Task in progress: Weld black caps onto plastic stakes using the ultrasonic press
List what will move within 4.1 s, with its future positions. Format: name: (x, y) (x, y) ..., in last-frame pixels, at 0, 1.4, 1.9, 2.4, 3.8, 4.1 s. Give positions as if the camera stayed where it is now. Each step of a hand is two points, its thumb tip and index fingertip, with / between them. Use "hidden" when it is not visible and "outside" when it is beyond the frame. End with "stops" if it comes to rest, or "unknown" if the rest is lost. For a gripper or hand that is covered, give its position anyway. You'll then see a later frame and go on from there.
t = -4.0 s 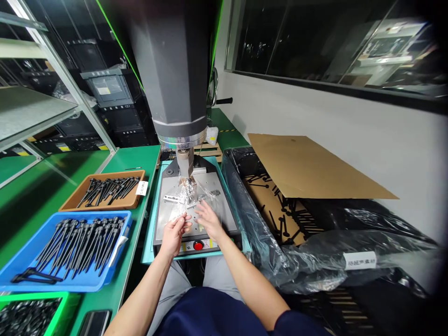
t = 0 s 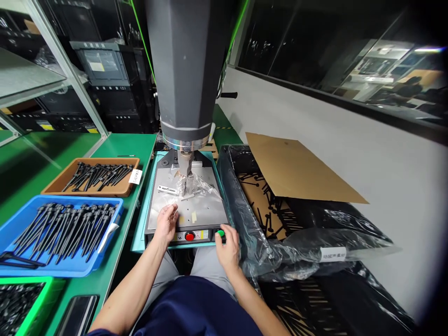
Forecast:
clear plastic film: (190, 186) (177, 185) (186, 183) stops
black plastic stake: (185, 185) (192, 179) (181, 227) (166, 228) (44, 237) (48, 233)
left hand: (173, 205)/(170, 206) (163, 185)/(161, 186) (170, 218)/(166, 211) (169, 237)/(164, 232) (55, 234)/(53, 231) (57, 231)/(56, 232)
right hand: (216, 233)/(217, 226) (186, 178)/(191, 178) (177, 227)/(183, 223) (165, 236)/(165, 222) (158, 242)/(161, 237) (179, 241)/(182, 236)

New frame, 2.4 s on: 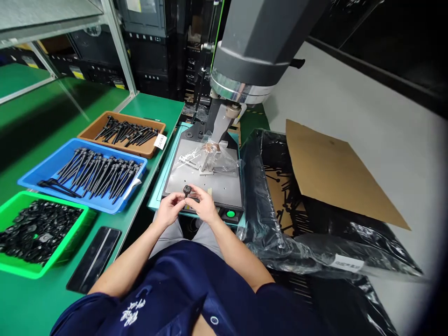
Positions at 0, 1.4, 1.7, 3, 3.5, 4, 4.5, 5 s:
black plastic stake: (186, 194) (81, 175) (84, 172) hidden hidden hidden hidden hidden
black plastic stake: hidden hidden hidden hidden hidden (313, 276) (217, 213) (207, 210)
small black cap: hidden hidden hidden hidden hidden (168, 197) (191, 207) (188, 206)
left hand: (186, 202)/(183, 197) (88, 174)/(86, 171) (90, 173)/(88, 173) (44, 231)/(43, 231) (33, 215)/(29, 219) (169, 202)/(168, 194) (190, 215)/(192, 204) (187, 212)/(191, 203)
right hand: (184, 200)/(186, 188) (178, 204)/(179, 200) (196, 208)/(198, 205) unknown

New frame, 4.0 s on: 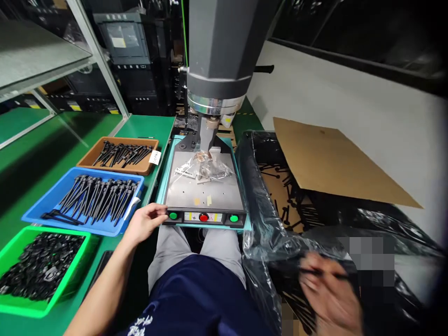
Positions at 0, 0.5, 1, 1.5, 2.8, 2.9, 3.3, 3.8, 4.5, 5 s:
clear plastic film: (204, 167) (204, 167) (204, 167) (204, 167) (207, 163) (208, 162) (204, 164) (197, 161) (197, 161) (201, 161)
black plastic stake: (321, 273) (213, 221) (203, 219) (203, 219) (202, 212) (201, 213) (209, 169) (205, 163) stops
small black cap: (166, 212) (189, 218) (187, 217) (188, 212) hidden hidden hidden hidden hidden hidden
left hand: (167, 216)/(167, 209) (188, 227)/(190, 215) (186, 224)/(189, 214) (188, 217)/(190, 206) (190, 171)/(189, 173) (191, 171)/(190, 173) (187, 167)/(188, 169) (190, 161)/(189, 162) stops
right hand: (311, 259)/(305, 262) (219, 223)/(221, 220) (212, 219)/(214, 218) (209, 224)/(211, 223) (198, 199)/(196, 203) (194, 196)/(193, 200) (202, 167)/(203, 164) (202, 154)/(204, 150) (203, 155)/(205, 150) (227, 158)/(219, 157)

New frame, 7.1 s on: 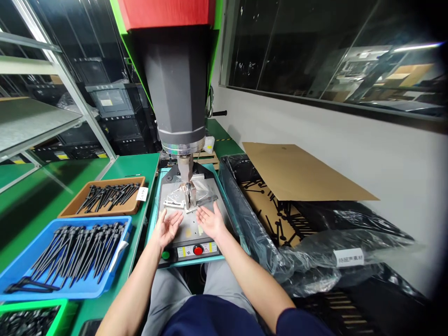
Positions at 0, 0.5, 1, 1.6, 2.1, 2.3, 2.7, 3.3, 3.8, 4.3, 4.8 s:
clear plastic film: (189, 194) (189, 194) (189, 194) (189, 194) (190, 195) (190, 194) (183, 196) (179, 196) (185, 197) (189, 195) (189, 195)
black plastic stake: (190, 194) (190, 194) (190, 194) (190, 194) (190, 194) (190, 194) (190, 194) (190, 195) (198, 226) (196, 226) (185, 235)
left hand: (167, 210)/(175, 212) (165, 254)/(155, 244) (165, 254)/(157, 244) (184, 221)/(183, 218) (176, 199)/(176, 201) (175, 197)/(172, 199) (171, 195)/(169, 197) (170, 192)/(168, 194) (176, 203)/(174, 205) (196, 238)/(191, 232) (189, 244)/(186, 241)
right hand: (214, 202)/(203, 207) (230, 245)/(238, 232) (229, 247)/(238, 232) (231, 239)/(236, 230) (190, 215)/(189, 209) (188, 206)/(186, 200) (196, 196)/(202, 186) (188, 186)/(187, 182) (203, 209)/(201, 207) (191, 224)/(197, 218) (184, 228)/(185, 218)

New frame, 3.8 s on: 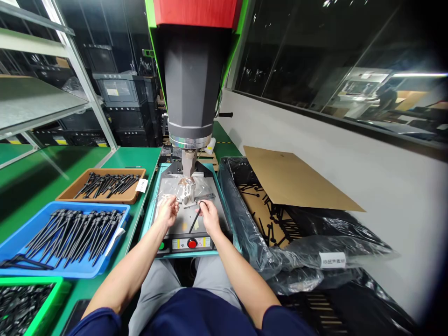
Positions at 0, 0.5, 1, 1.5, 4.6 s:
black plastic stake: (195, 218) (194, 217) (183, 224) (145, 233) hidden
left hand: (176, 195)/(173, 196) (193, 229)/(189, 223) (187, 233)/(184, 231) (151, 242)/(147, 238) (208, 236)/(207, 231)
right hand: (201, 203)/(200, 202) (190, 215)/(196, 210) (183, 218)/(184, 209) (167, 229)/(171, 217) unknown

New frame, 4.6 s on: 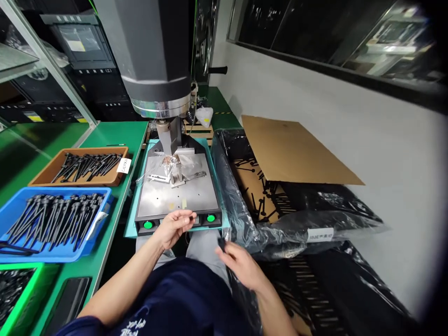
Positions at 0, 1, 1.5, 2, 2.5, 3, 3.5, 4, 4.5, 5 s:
clear plastic film: (173, 167) (173, 167) (173, 167) (173, 167) (164, 168) (160, 166) (159, 169) (163, 170) (164, 172) (167, 172)
black plastic stake: hidden (171, 231) (171, 228) (174, 202) (176, 167) (168, 170) stops
small black cap: (192, 218) (169, 218) (166, 210) (169, 184) hidden hidden hidden hidden hidden hidden
left hand: (190, 219)/(190, 212) (164, 222)/(166, 214) (163, 210)/(169, 206) (167, 186)/(166, 181) (152, 169)/(147, 167) (152, 161)/(148, 160) (151, 161)/(145, 160) (148, 172)/(140, 167) (150, 176)/(146, 175) (154, 184)/(154, 184)

